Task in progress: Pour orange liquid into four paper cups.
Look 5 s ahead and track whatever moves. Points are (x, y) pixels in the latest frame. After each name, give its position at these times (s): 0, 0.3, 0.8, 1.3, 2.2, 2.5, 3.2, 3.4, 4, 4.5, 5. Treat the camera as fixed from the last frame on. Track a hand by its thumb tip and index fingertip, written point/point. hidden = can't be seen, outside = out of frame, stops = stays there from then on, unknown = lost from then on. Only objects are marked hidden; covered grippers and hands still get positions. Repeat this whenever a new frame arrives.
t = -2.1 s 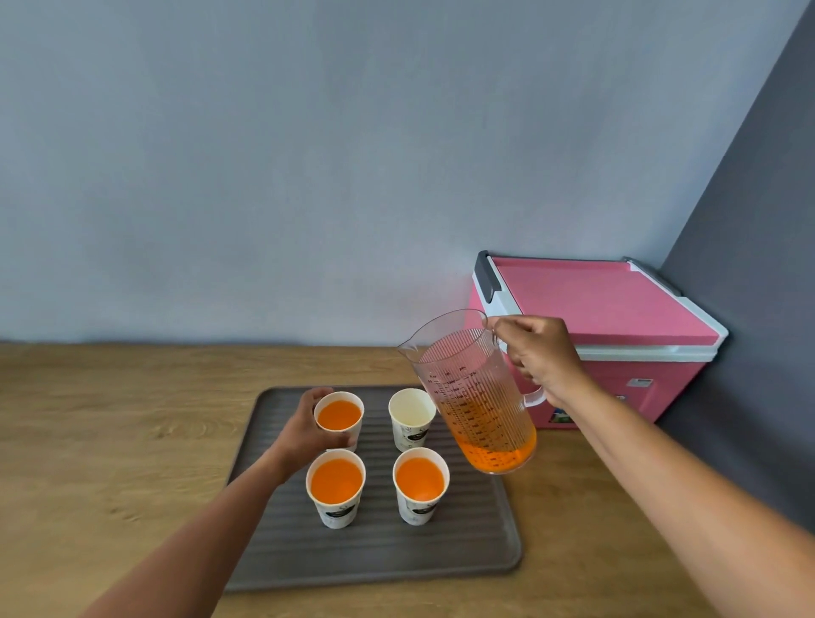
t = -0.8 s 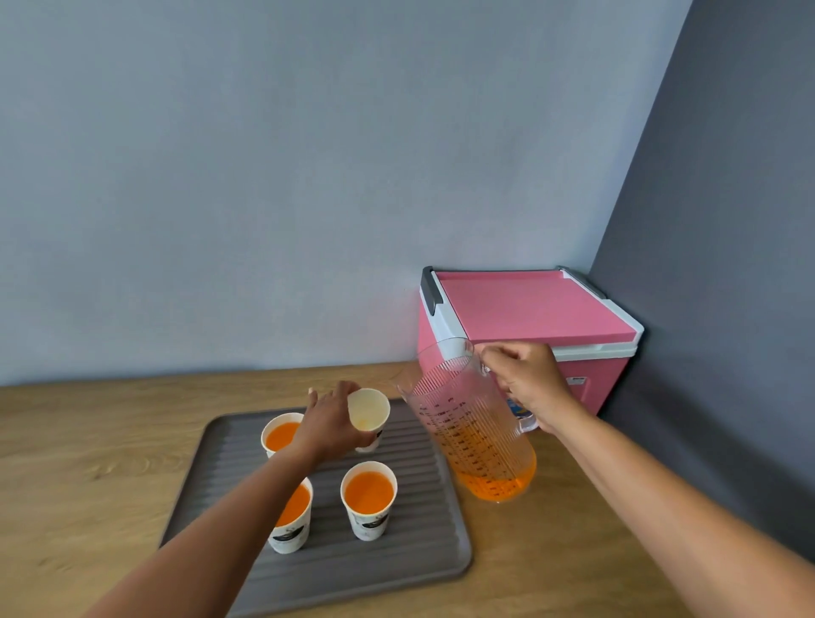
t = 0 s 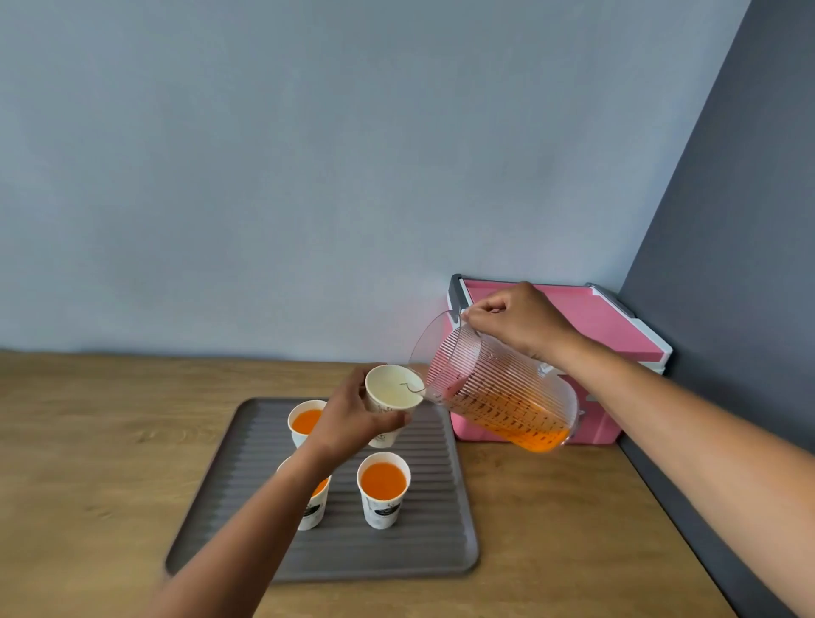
clear measuring pitcher: (494, 385) (496, 385) (499, 386) (502, 384) (509, 389) (508, 388) (509, 388) (510, 388) (515, 386) (517, 390) (524, 391)
white paper cup: (392, 401) (392, 409) (394, 416) (398, 416) (407, 424) (407, 426) (410, 428) (410, 428) (415, 428) (417, 430) (423, 432)
left hand: (408, 416)/(386, 369) (409, 425)/(383, 377) (411, 433)/(385, 383) (416, 433)/(389, 382) (426, 436)/(401, 387) (427, 438)/(401, 390) (430, 439)/(403, 392) (430, 439)/(404, 393) (436, 437)/(408, 393) (437, 439)/(411, 394) (443, 444)/(418, 398)
right hand: (465, 316)/(465, 331) (454, 321)/(451, 330) (451, 326)/(455, 341) (453, 325)/(457, 341) (456, 335)/(466, 345) (456, 336)/(464, 347) (456, 335)/(466, 346) (458, 336)/(468, 347) (463, 333)/(482, 346) (467, 335)/(489, 349) (473, 335)/(496, 348)

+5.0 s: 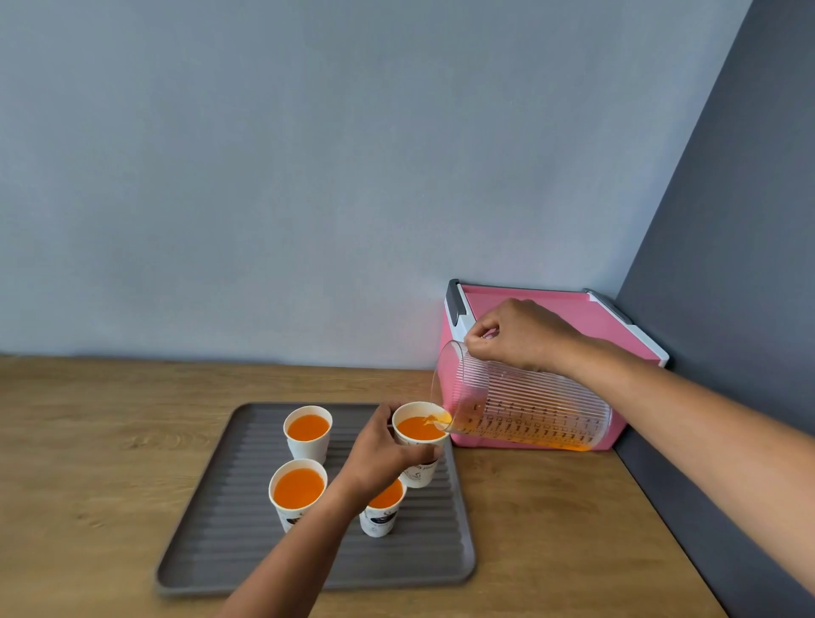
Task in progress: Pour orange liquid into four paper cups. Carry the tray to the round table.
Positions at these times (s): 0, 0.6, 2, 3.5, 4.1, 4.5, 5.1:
clear measuring pitcher: (522, 400) (528, 403) (495, 412) (478, 429) (521, 445) (576, 459) (591, 462)
white paper cup: (420, 440) (425, 441) (405, 412) (380, 430) stops
left hand: (441, 452)/(416, 406) (446, 453)/(422, 410) (423, 421)/(397, 382) (390, 446)/(369, 391) (523, 459)/(495, 409) (578, 478)/(553, 409) (590, 482)/(571, 416)
right hand: (471, 342)/(494, 356) (473, 347)/(492, 363) (500, 344)/(493, 348) (509, 372)/(500, 370) (567, 396)/(558, 387) (626, 434)/(621, 418) (644, 444)/(634, 430)

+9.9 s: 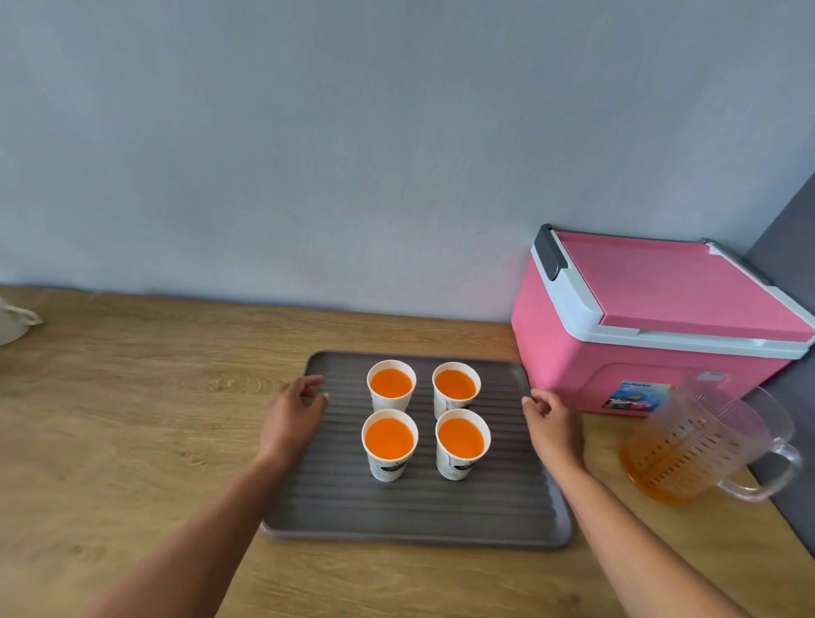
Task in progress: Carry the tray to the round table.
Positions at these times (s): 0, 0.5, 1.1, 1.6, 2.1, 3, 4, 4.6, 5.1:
white paper cup: (391, 386) (391, 386) (386, 405) (383, 441) (398, 502) outside hidden hidden hidden
white paper cup: (456, 387) (456, 387) (451, 401) (458, 437) (490, 526) outside hidden hidden hidden
white paper cup: (390, 445) (390, 445) (390, 469) (385, 518) (378, 598) outside hidden hidden hidden
white paper cup: (461, 443) (461, 443) (464, 459) (471, 510) outside outside hidden hidden hidden
gray ribbed tray: (419, 446) (418, 446) (418, 466) (416, 508) (418, 592) outside hidden hidden hidden
left hand: (328, 396)/(322, 381) (304, 424)/(293, 397) (290, 452)/(284, 425) (272, 493)/(268, 459) (262, 526)/(271, 482) outside unknown
right hand: (523, 398)/(526, 397) (533, 431)/(544, 415) (545, 443)/(542, 419) (561, 486)/(558, 457) outside/(624, 599) unknown

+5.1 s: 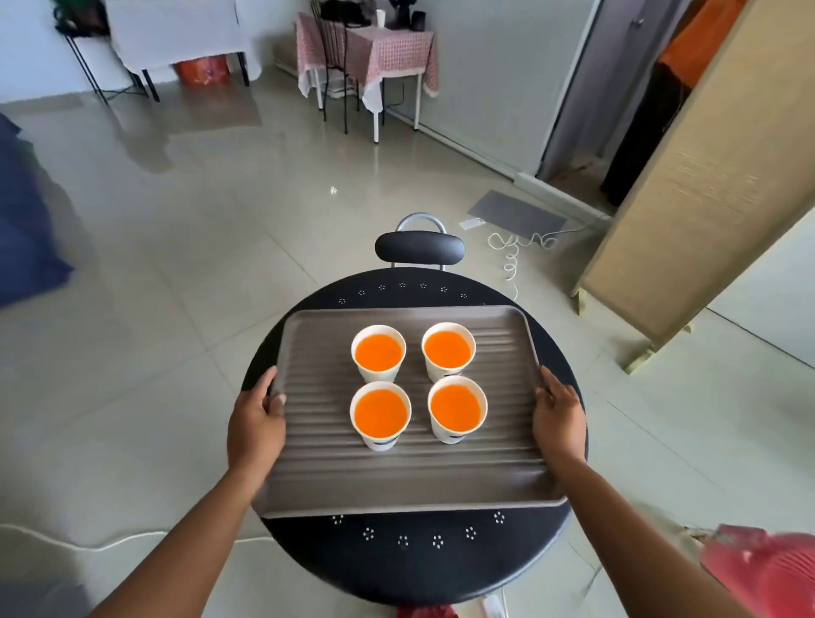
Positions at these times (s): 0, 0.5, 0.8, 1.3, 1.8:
white paper cup: (378, 353) (395, 329) (392, 323) stops
white paper cup: (448, 350) (453, 331) (445, 325) stops
white paper cup: (381, 415) (394, 378) (391, 367) stops
white paper cup: (456, 409) (457, 378) (449, 368) stops
gray ribbed tray: (409, 408) (417, 367) (412, 356) stops
left hand: (278, 393)/(273, 367) (315, 352)/(311, 333) (318, 342)/(315, 326) (318, 342)/(315, 326) (318, 353)/(310, 330)
right hand: (545, 391)/(545, 367) (530, 362)/(531, 346) (514, 351)/(516, 338) (509, 351)/(511, 339) (504, 362)/(513, 342)

